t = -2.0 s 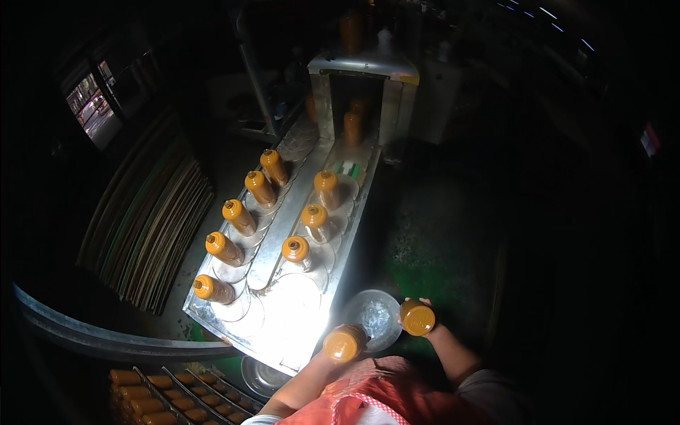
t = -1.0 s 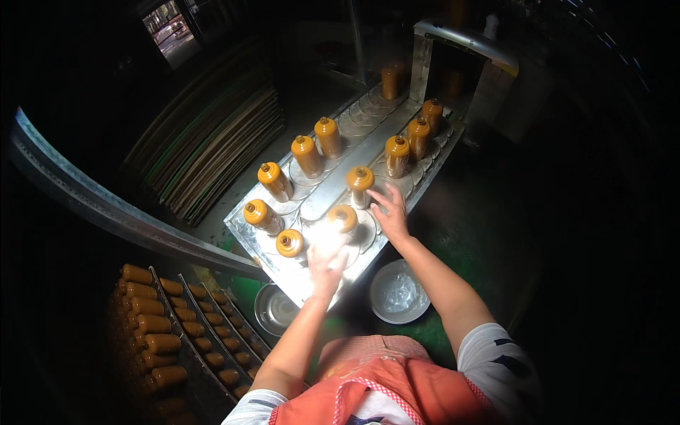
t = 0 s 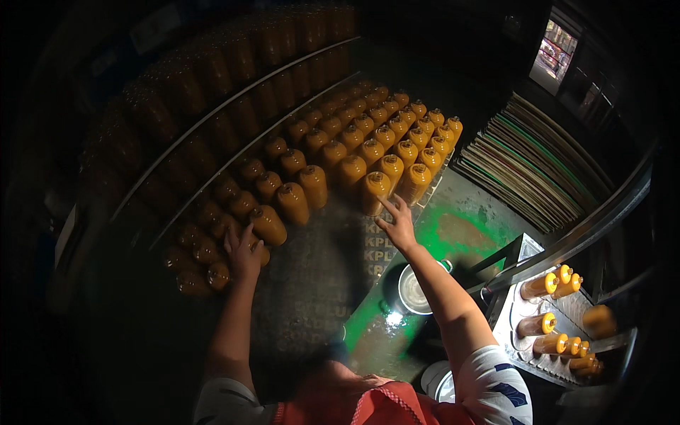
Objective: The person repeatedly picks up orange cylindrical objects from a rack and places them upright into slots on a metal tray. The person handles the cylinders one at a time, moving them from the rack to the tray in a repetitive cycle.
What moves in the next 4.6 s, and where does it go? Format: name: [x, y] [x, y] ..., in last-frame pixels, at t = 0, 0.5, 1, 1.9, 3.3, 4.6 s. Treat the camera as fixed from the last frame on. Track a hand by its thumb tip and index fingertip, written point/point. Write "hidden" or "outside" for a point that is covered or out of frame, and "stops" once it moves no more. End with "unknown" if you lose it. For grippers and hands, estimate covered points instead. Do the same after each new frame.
orange bottle: [253, 252] [251, 240] [399, 342] [514, 367] [578, 305] [591, 359]
orange bottle: [375, 191] [376, 187] [463, 351] [507, 409] [590, 315] [596, 362]
left hand: [260, 244]/[250, 225] [258, 248]/[251, 233] [379, 324]/[383, 307] [500, 363]/[495, 377] [529, 314]/[537, 307] [467, 334]/[463, 332]
right hand: [379, 223]/[382, 200] [370, 200]/[369, 182] [476, 345]/[478, 336] [493, 406]/[498, 397] [538, 317]/[546, 309] [457, 388]/[466, 381]

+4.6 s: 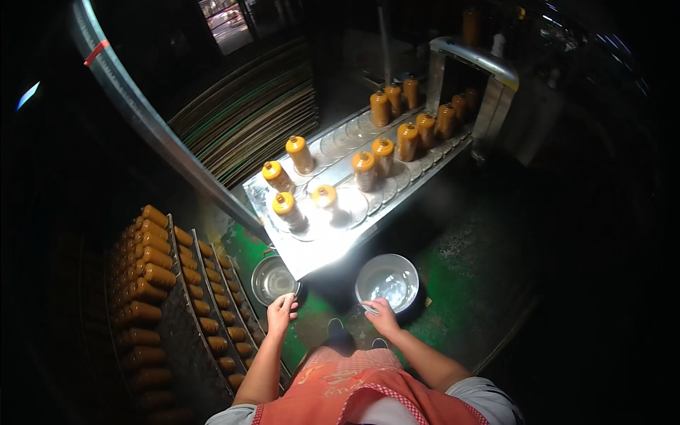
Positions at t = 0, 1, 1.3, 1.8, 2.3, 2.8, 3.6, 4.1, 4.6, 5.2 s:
orange bottle: hidden [200, 411] [212, 412] [281, 373] [337, 306] [358, 283] [312, 209] [428, 122] stops
orange bottle: hidden [152, 383] [158, 384] [294, 355] [389, 313] [411, 295] [343, 155] [368, 170] stops
left hand: [290, 295]/[293, 293] [198, 409]/[187, 407] [208, 415]/[197, 411] [252, 365]/[258, 350] [350, 294]/[361, 293] [363, 266]/[377, 276] [318, 202]/[317, 190] [328, 216]/[329, 205] [266, 359]/[268, 357] [165, 348]/[154, 342]
right hand: [367, 313]/[364, 301] [174, 377]/[162, 375] [190, 370]/[178, 364] [328, 321]/[323, 313] [396, 283]/[381, 288] [416, 281]/[403, 281] [361, 179]/[363, 166] [367, 186]/[366, 170] [352, 314]/[346, 308] [163, 338]/[150, 336]

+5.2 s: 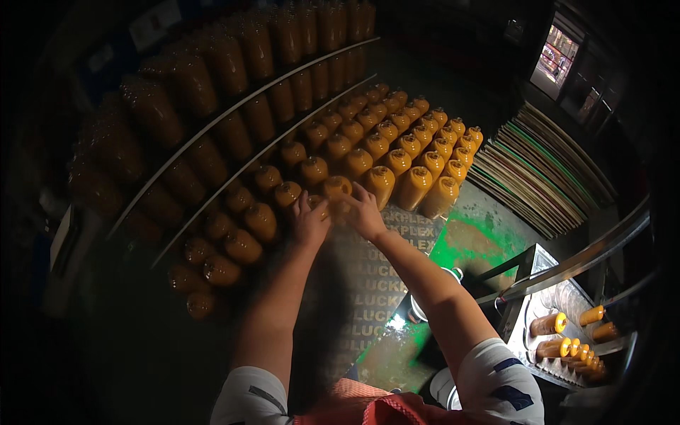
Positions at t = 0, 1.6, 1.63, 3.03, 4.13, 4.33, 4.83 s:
orange bottle: [312, 212] [510, 382] [513, 382] [563, 333] [580, 368] stops
orange bottle: [339, 195] [513, 419] [513, 420] [600, 333] [590, 379] stops
left hand: [328, 219]/[327, 200] [502, 377]/[498, 386] [504, 375]/[502, 384] [552, 342]/[560, 339] [296, 313]/[292, 304] [278, 251]/[266, 235] [280, 222]/[274, 205]
right hand: [347, 216]/[340, 195] [495, 404]/[489, 397] [494, 405]/[489, 398] [564, 331]/[571, 326] [443, 341]/[442, 332] [416, 267]/[418, 248] [371, 189]/[371, 170]

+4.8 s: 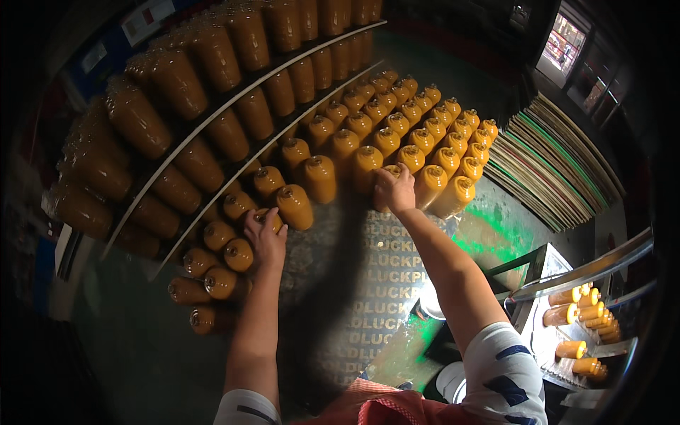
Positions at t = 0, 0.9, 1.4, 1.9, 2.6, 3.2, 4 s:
orange bottle: [267, 225] [459, 378] [486, 371] [499, 369] [586, 295] [556, 253] [549, 303]
orange bottle: [389, 185] [482, 399] [481, 408] [512, 413] [577, 348] [585, 346] hidden
left hand: [282, 228]/[275, 210] [486, 356]/[485, 356] [505, 373]/[502, 381] [517, 368]/[516, 383] [596, 285]/[598, 278] [558, 259]/[564, 249] [478, 326]/[479, 310]
right hand: [379, 189]/[379, 169] [501, 391]/[498, 381] [492, 398]/[489, 391] [516, 412]/[517, 403] [576, 344]/[582, 342] [557, 376]/[566, 374] [497, 389]/[506, 380]

